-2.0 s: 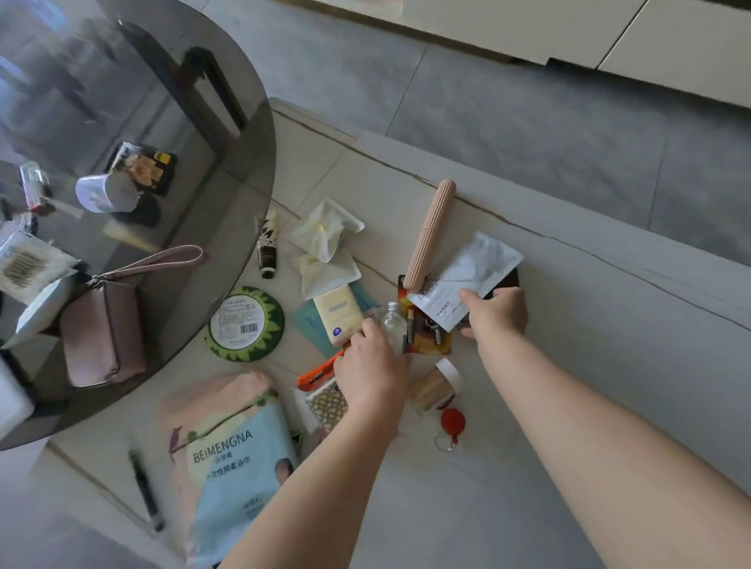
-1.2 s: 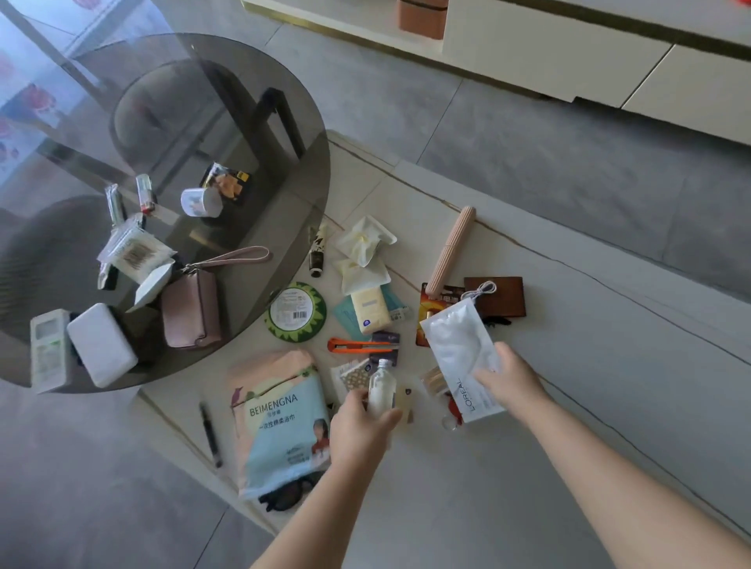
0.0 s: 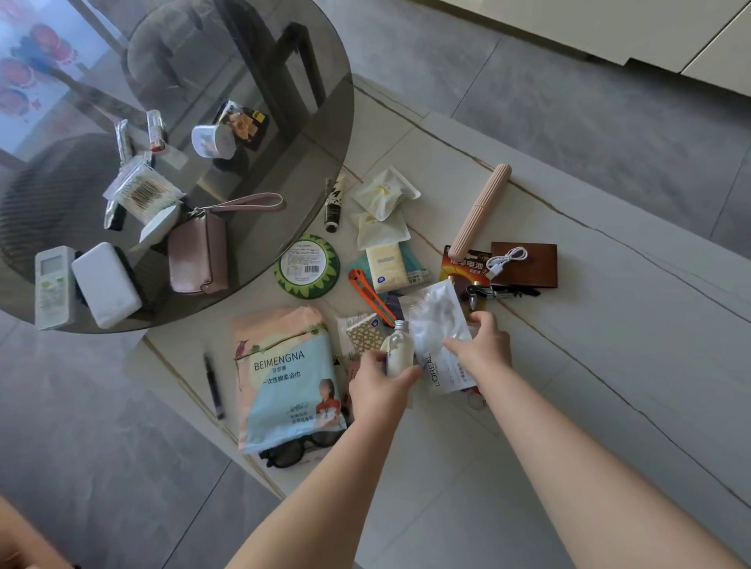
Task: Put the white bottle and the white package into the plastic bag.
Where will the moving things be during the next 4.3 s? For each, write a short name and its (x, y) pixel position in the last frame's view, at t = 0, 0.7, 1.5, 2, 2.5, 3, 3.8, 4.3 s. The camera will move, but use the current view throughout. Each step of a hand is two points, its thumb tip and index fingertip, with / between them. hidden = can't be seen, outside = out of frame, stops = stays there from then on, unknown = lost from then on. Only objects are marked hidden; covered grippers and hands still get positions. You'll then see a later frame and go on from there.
small white bottle: (399, 351) (379, 365) hidden hidden hidden outside outside hidden
flat white sachet package: (439, 336) (442, 347) hidden hidden hidden outside outside hidden
left hand: (419, 364)/(392, 353) (410, 375)/(378, 367) unknown

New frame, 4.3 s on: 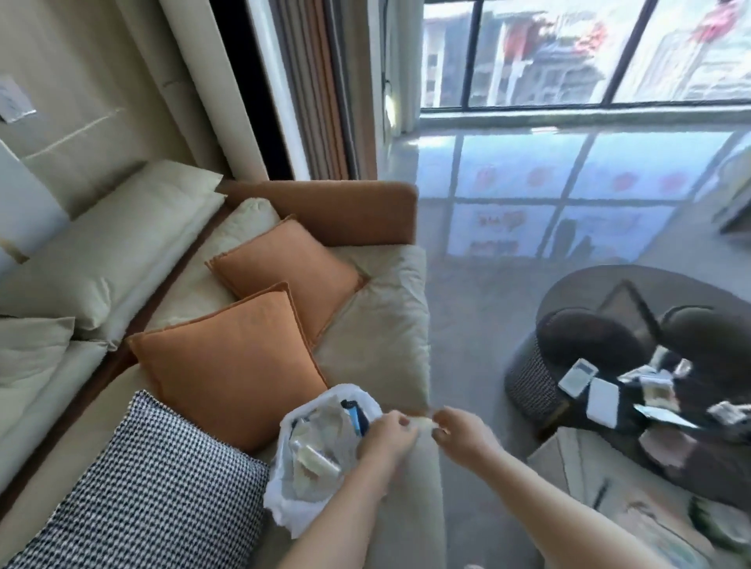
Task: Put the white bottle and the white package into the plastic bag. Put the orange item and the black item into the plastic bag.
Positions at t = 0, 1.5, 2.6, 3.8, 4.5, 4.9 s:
orange utility knife: outside outside outside outside outside (727, 557)
left hand: (413, 426)/(411, 422) outside outside outside outside outside
right hand: (435, 425)/(431, 418) outside outside outside outside outside

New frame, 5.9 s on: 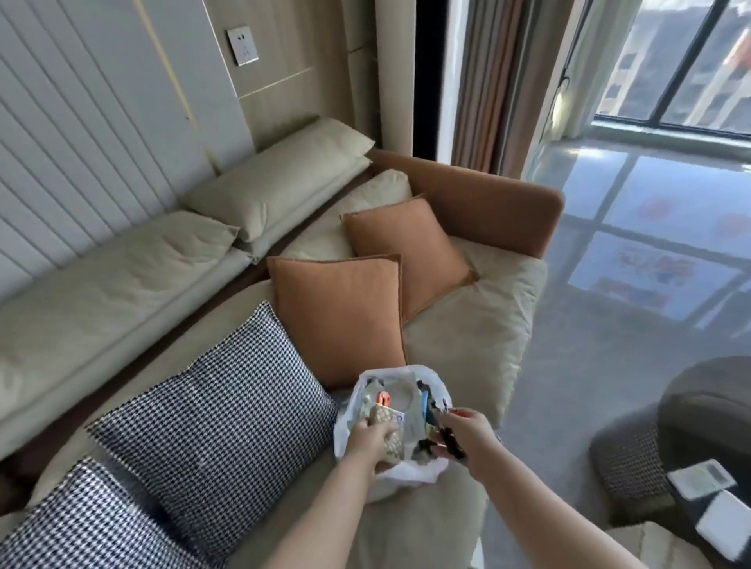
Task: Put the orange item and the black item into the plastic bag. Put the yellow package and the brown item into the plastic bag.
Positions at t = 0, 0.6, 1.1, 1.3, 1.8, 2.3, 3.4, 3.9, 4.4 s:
red keychain: (496, 447) (439, 399) (436, 388) (435, 384) (435, 384) (435, 384) hidden hidden hidden
patterned card box: (388, 429) (397, 405) (392, 407) (392, 407) (402, 429) (402, 429) hidden hidden hidden
black corkscrew: (446, 431) (435, 408) hidden hidden hidden hidden hidden hidden hidden
white plastic bag: (393, 428) (393, 428) (393, 428) (393, 428) (390, 456) (393, 424) (387, 406) stops
left hand: (393, 429)/(386, 423) (400, 397)/(394, 395) (395, 400)/(385, 397) (391, 391)/(387, 398) (346, 408)/(341, 392) (321, 375)/(326, 376) (408, 417)/(405, 420) outside/(572, 561) outside
right hand: (439, 421)/(436, 420) (435, 405)/(431, 408) (437, 392)/(429, 396) (439, 376)/(435, 371) (423, 382)/(432, 368) (443, 358)/(442, 349) (463, 429)/(465, 416) outside outside

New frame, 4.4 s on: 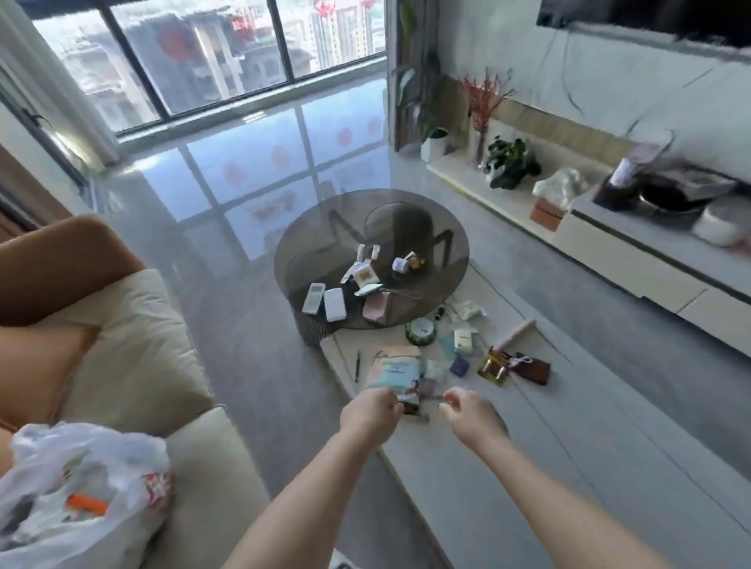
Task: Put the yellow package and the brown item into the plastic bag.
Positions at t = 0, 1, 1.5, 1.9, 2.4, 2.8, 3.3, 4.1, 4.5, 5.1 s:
yellow tissue pack: (464, 340) (464, 340) (464, 340) (464, 343) (483, 361) (493, 369) (505, 387) (442, 376) (355, 385) (112, 456)
red and orange battery blister card: (494, 366) (494, 366) (494, 366) (494, 366) (494, 366) (494, 366) (509, 375) (446, 357) (348, 367) (83, 443)
brown leather wallet: (532, 370) (532, 370) (532, 370) (530, 371) (519, 399) (519, 404) (521, 424) (485, 408) (403, 382) (180, 416)
coiled white cable: (520, 360) (520, 360) (520, 360) (513, 363) (523, 381) (517, 395) (522, 405) (499, 393) (410, 372) (152, 411)
left hand: (399, 400)/(395, 402) (479, 346)/(477, 352) (469, 342)/(453, 338) (471, 342)/(455, 340) (490, 358)/(482, 357) (496, 366)/(486, 354) (514, 385)/(499, 379) (454, 369)/(441, 360) (361, 378)/(346, 364) (98, 453)/(96, 446)
right hand: (442, 401)/(443, 395) (516, 363)/(522, 362) (517, 371)/(523, 364) (514, 365)/(520, 354) (525, 384)/(531, 386) (517, 398)/(531, 383) (517, 408)/(536, 412) (493, 402)/(491, 388) (405, 387)/(405, 366) (154, 431)/(149, 409)

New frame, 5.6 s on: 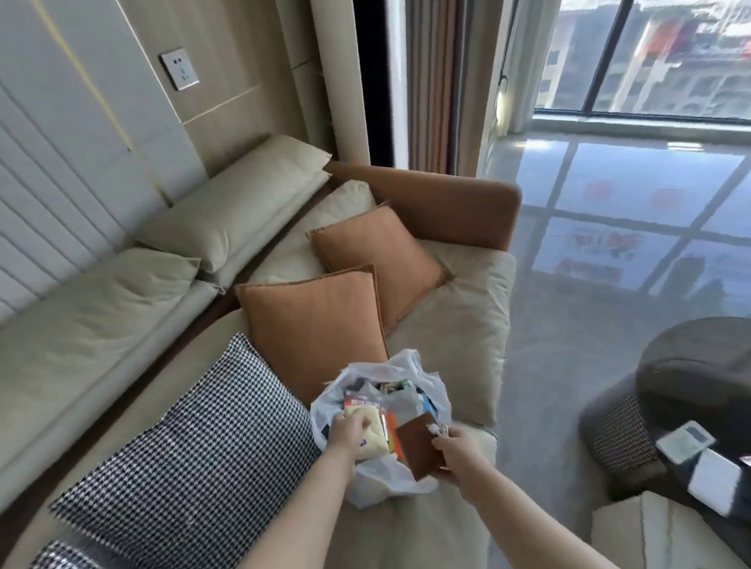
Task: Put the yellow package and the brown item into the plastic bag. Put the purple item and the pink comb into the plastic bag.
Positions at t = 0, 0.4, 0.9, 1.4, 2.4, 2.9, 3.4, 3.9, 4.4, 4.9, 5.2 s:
yellow tissue pack: (368, 431) (370, 412) (398, 398) stops
red and orange battery blister card: (365, 417) (357, 389) hidden hidden hidden hidden hidden hidden hidden hidden hidden
brown leather wallet: (422, 445) (402, 416) (414, 415) stops
coiled white cable: (439, 433) (410, 391) hidden hidden hidden hidden hidden hidden hidden hidden hidden
left hand: (365, 420)/(366, 422) (373, 394)/(354, 389) (382, 408)/(366, 394) (458, 465)/(453, 453) outside outside outside outside outside outside outside
right hand: (437, 447)/(428, 436) (402, 404)/(404, 393) (412, 406)/(410, 402) (489, 472)/(487, 460) outside outside outside outside outside outside outside

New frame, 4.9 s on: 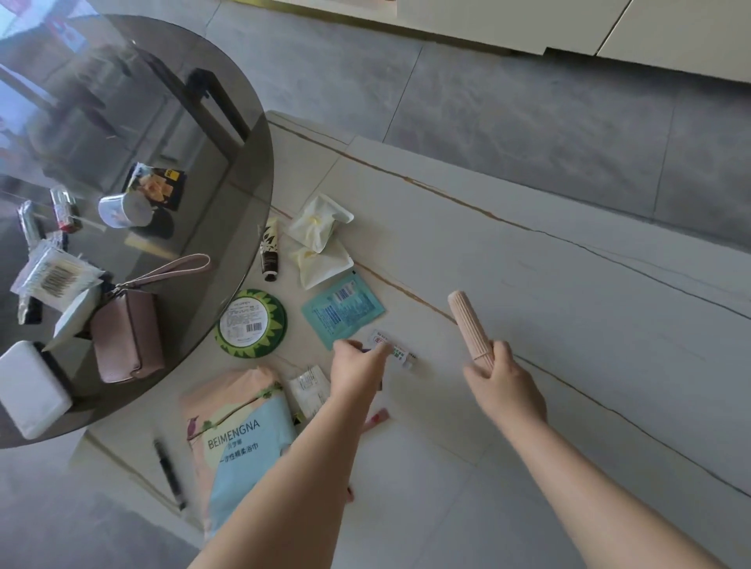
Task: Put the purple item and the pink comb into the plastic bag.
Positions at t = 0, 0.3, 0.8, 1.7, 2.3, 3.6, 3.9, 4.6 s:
purple battery pack: (365, 354) (365, 369) (366, 398) hidden hidden outside outside outside
small white labeled stick pack: (393, 350) (394, 344) (355, 366) hidden hidden hidden hidden hidden
pink ribbed comb case: (482, 350) (478, 389) (455, 429) hidden hidden outside outside outside
left hand: (389, 342)/(365, 347) (404, 347)/(366, 344) (364, 376)/(369, 376) unknown
right hand: (470, 360)/(485, 351) (462, 391)/(472, 399) (434, 428)/(439, 412) unknown

